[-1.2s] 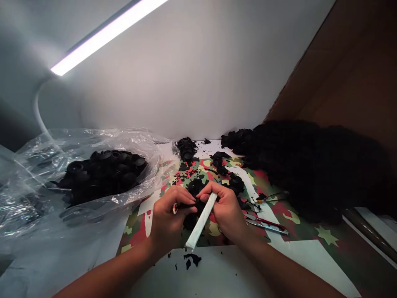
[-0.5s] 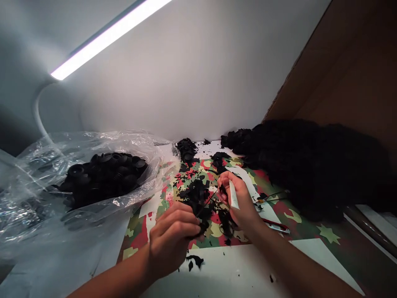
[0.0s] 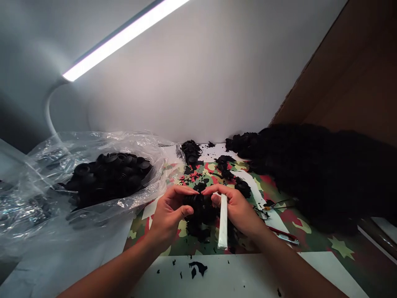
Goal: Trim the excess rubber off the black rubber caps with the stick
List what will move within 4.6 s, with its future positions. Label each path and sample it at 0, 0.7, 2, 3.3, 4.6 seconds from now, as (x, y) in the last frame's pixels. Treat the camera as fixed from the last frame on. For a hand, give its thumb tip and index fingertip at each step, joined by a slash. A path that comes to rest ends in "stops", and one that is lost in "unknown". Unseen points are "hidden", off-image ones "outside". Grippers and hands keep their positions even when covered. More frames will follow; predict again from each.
white trimming stick: (223, 221) (215, 224) (211, 228) (218, 234) (236, 227)
left hand: (197, 208)/(192, 197) (200, 202)/(201, 196) (198, 210)/(201, 193) (198, 211)/(198, 208) (197, 204)/(197, 194)
right hand: (209, 193)/(206, 197) (210, 200)/(204, 202) (202, 205)/(198, 202) (205, 202)/(200, 199) (214, 189)/(215, 200)

